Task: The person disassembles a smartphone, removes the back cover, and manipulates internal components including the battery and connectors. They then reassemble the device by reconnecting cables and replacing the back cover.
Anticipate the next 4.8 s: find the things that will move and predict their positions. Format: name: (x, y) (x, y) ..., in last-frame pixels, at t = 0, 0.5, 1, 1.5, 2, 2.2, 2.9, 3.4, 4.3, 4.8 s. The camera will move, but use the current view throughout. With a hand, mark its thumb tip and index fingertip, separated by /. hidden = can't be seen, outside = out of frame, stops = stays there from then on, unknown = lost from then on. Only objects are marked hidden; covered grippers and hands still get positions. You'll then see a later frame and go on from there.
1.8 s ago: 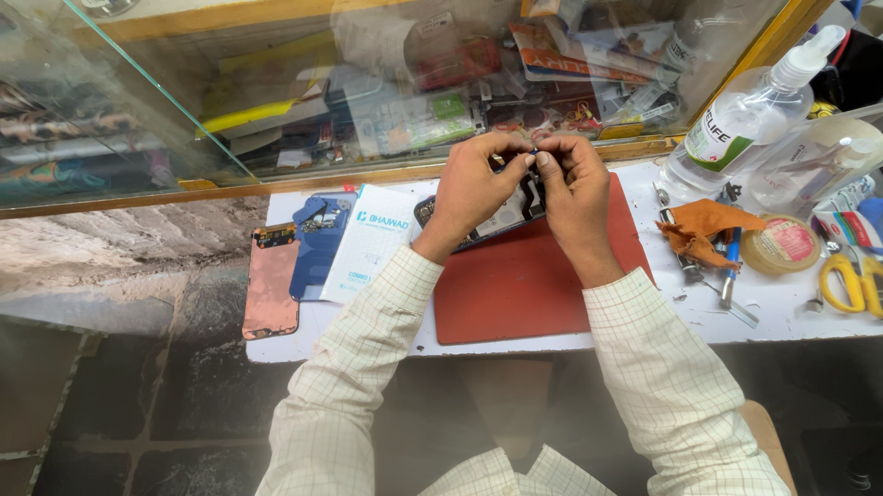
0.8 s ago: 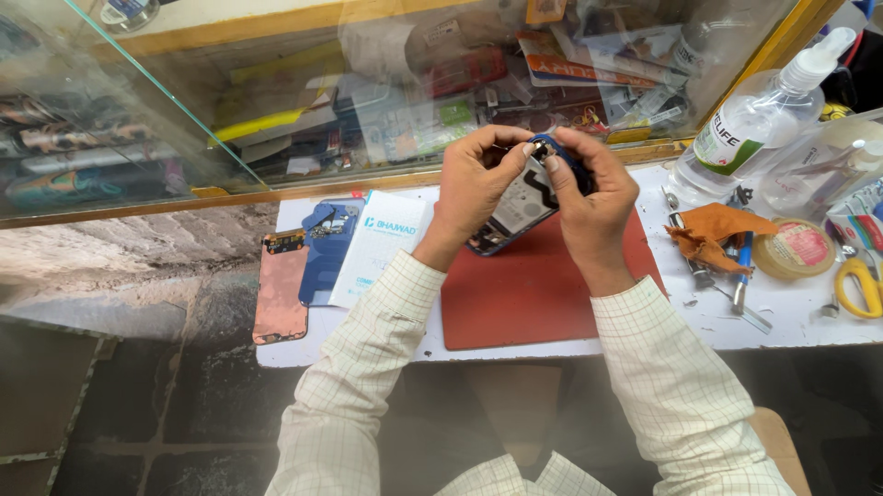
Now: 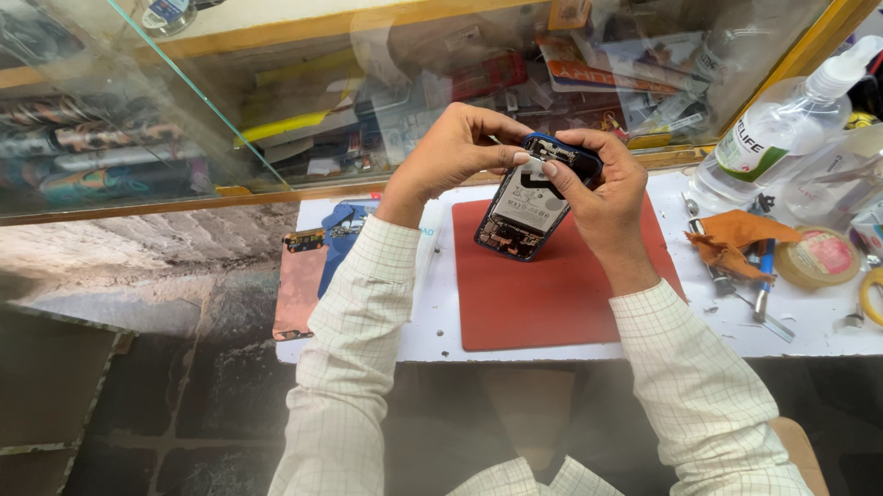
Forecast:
blue smartphone with exposed internals: (534, 197) (534, 200) (535, 198) (535, 200) (534, 200) (535, 201) (534, 201) (537, 200) (564, 210) (563, 203)
left hand: (526, 157)/(535, 137) (527, 161)/(528, 147) (528, 157)/(523, 148) (523, 157)/(524, 151) (531, 162)/(526, 155) (530, 164)/(527, 155) (529, 164)/(524, 155) (542, 157)/(534, 152) (548, 167)/(552, 151) (546, 154)/(552, 145)
right hand: (547, 165)/(561, 140) (545, 168)/(559, 142) (543, 169)/(556, 145) (541, 174)/(556, 148) (544, 173)/(559, 150) (543, 172)/(559, 151) (542, 174)/(558, 151) (545, 149)/(554, 142) (557, 160)/(562, 147) (566, 154)/(566, 135)

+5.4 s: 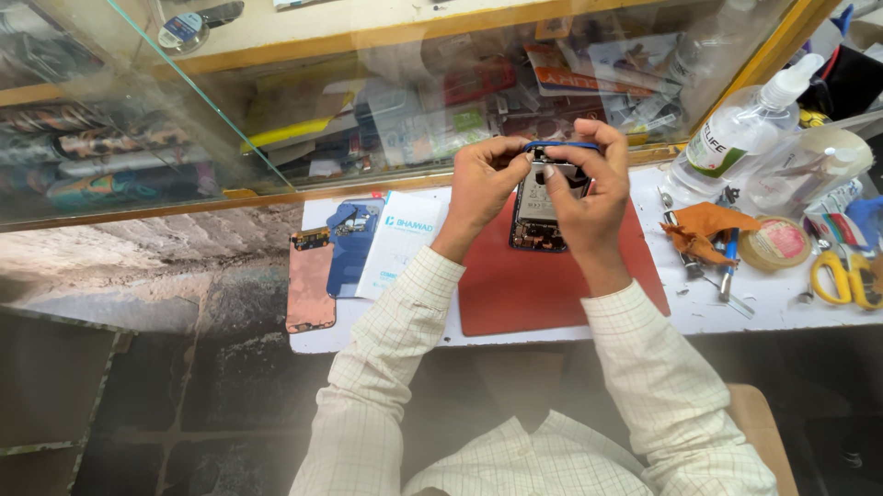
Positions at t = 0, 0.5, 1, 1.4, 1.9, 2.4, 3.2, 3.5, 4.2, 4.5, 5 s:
blue smartphone with exposed internals: (546, 196) (546, 199) (546, 200) (546, 198) (545, 199) (546, 199) (546, 201) (545, 200) (545, 199) (564, 186) (532, 221)
left hand: (530, 154)/(536, 144) (526, 157)/(533, 144) (525, 158)/(534, 144) (525, 156)/(532, 145) (524, 154)/(533, 145) (525, 156)/(533, 145) (526, 156)/(534, 145) (529, 156)/(535, 147) (532, 161)/(538, 136) (526, 211)/(522, 195) (499, 179)/(490, 158)
right hand: (547, 170)/(550, 152) (541, 174)/(537, 162) (539, 175)/(537, 164) (536, 175)/(534, 163) (535, 174)/(534, 163) (538, 176)/(536, 165) (542, 155)/(550, 142) (540, 154)/(544, 141) (545, 157)/(548, 131) (587, 148)/(598, 122) (543, 278)/(539, 279)

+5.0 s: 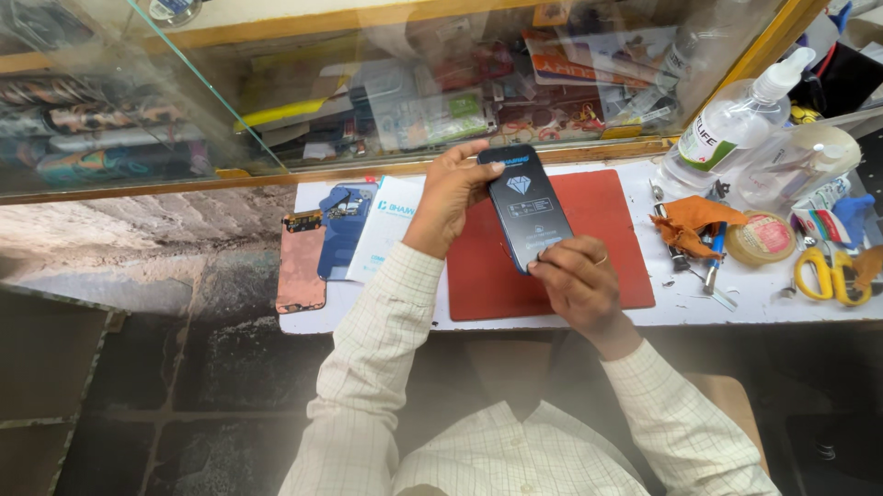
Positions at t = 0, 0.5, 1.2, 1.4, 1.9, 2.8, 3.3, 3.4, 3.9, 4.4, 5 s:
blue smartphone with exposed internals: (527, 208) (531, 193) (531, 188) (531, 188) (531, 189) (529, 176) (528, 175) (527, 175) (507, 167) (528, 192) (521, 194)
left hand: (495, 166)/(487, 145) (518, 172)/(519, 139) (508, 140)/(520, 134) (511, 138)/(521, 136) (508, 144)/(520, 135) (510, 126)/(515, 105) (511, 126)/(515, 105) (507, 126)/(510, 108) (458, 139)/(459, 125) (478, 190)/(470, 172) (478, 189)/(475, 182)
right hand: (537, 264)/(533, 264) (542, 243)/(541, 235) (564, 138)/(564, 129) (562, 140)/(561, 133) (563, 142)/(561, 136) (557, 112)/(556, 109) (558, 114)/(556, 111) (564, 125)/(564, 114) (554, 206)/(556, 192) (585, 170)/(580, 156) (580, 177)/(590, 152)

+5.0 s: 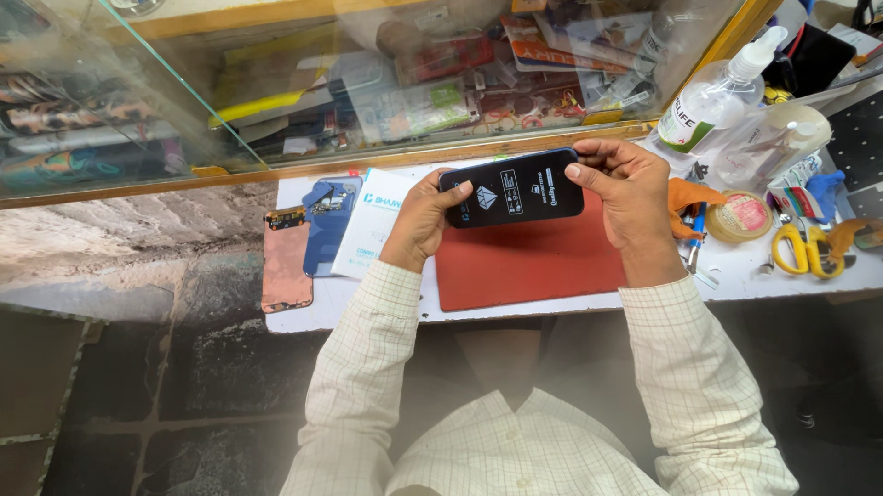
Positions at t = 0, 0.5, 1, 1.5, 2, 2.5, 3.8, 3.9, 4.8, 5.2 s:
blue smartphone with exposed internals: (512, 189) (507, 190) (507, 201) (501, 204) stops
left hand: (467, 184)/(464, 177) (466, 187)/(459, 173) (461, 212)/(460, 199) (454, 212)/(429, 180) (457, 212)/(435, 183) (557, 200)/(560, 185) (537, 177)/(536, 177) stops
right hand: (571, 170)/(580, 144) (573, 181)/(577, 157) (568, 222)/(573, 218) (563, 230)/(557, 231) (541, 214)/(544, 184) (541, 212)/(545, 186) (538, 217)/(543, 189) (538, 218)/(543, 190) (557, 182)/(557, 181) (565, 199)/(559, 191)

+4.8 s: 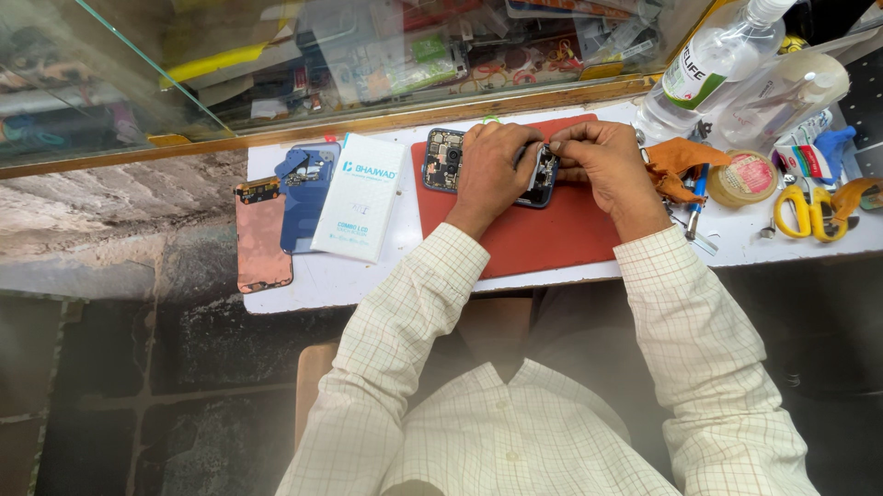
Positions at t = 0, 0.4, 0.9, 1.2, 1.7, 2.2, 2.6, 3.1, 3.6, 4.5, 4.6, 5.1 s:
left hand: (538, 147)/(538, 141) (538, 144)/(537, 140) (539, 145)/(538, 139) (539, 144)/(538, 140) (540, 144)/(539, 140) (539, 144)/(540, 141) (539, 144)/(539, 141) (539, 144)/(539, 142) (541, 148)/(539, 145) (538, 146)/(538, 146) (537, 144)/(537, 144) (504, 123)/(497, 102)
right hand: (557, 142)/(557, 141) (566, 161)/(559, 152) (567, 159)/(561, 145) (553, 147)/(551, 134) (556, 153)/(562, 145) (555, 154)/(559, 144) (556, 153)/(559, 143) (570, 158)/(559, 146) (569, 160)/(559, 148) (560, 153)/(555, 145) (559, 154)/(555, 138) (550, 160)/(547, 148)

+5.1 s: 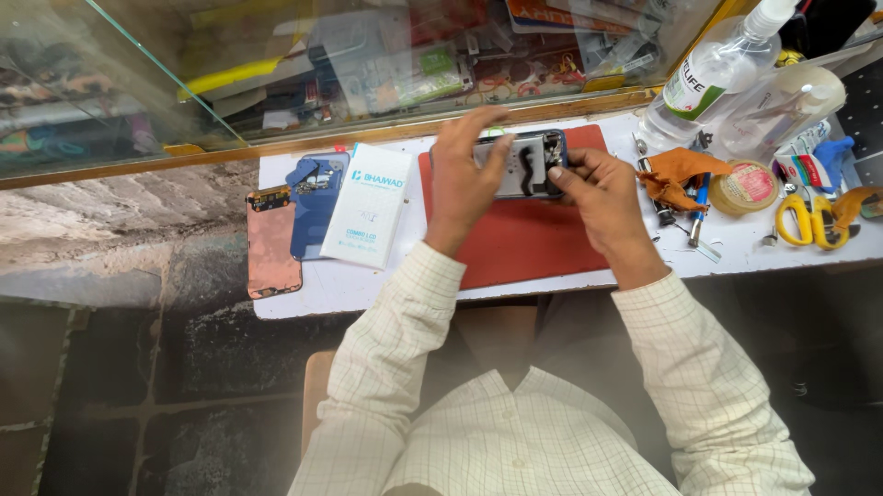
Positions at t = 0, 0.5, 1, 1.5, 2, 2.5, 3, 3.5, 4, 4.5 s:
blue smartphone with exposed internals: (502, 165) (534, 167) (530, 169) (528, 169) (524, 170) (525, 168) (532, 159) stops
left hand: (510, 136)/(503, 115) (523, 128)/(512, 113) (506, 120)/(501, 119) (508, 120)/(501, 116) (505, 117)/(498, 119) (508, 118)/(500, 118) (504, 111)/(516, 93) (518, 105)/(513, 97) (517, 109)/(511, 109) (511, 118)/(518, 98)
right hand: (553, 172)/(551, 159) (553, 128)/(551, 108) (535, 140)/(536, 115) (534, 141)/(532, 117) (531, 140)/(530, 118) (534, 139)/(533, 119) (547, 128)/(543, 106) (543, 126)/(540, 101) (542, 132)/(542, 110) (548, 125)/(543, 103)

